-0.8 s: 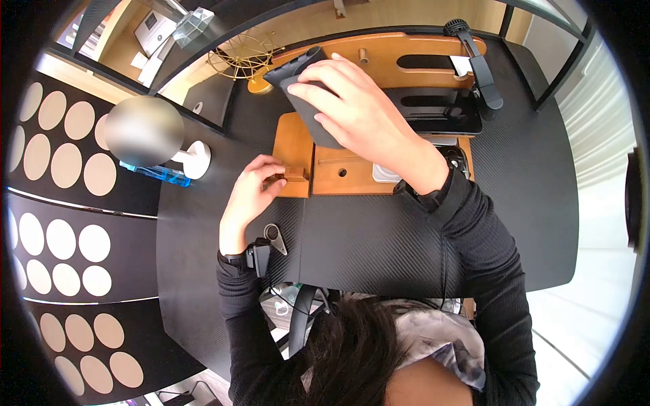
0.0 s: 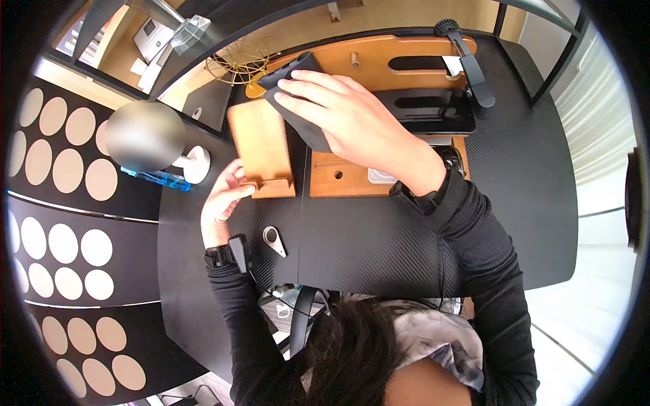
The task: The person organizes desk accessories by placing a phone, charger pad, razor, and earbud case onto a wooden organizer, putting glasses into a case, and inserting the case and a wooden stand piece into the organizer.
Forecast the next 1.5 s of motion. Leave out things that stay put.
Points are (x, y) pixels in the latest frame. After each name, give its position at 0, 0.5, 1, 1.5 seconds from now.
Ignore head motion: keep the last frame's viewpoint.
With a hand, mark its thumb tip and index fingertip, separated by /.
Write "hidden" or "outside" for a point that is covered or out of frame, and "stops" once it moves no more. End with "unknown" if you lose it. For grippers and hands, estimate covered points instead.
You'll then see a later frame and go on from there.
dark gray glasses case: (303, 99) (294, 79) stops
wooden phone stand piece: (263, 148) (315, 133) (314, 131) (332, 128)
small silver teardrop-shaped accessory: (273, 240) (274, 234) (275, 229) (314, 258)
left hand: (254, 190)/(255, 156) (318, 181)/(315, 144) (312, 182)/(315, 146) (318, 180)/(320, 147)
right hand: (319, 116)/(286, 95) (290, 240)/(288, 237) (281, 254)/(282, 246) (320, 262)/(320, 249)

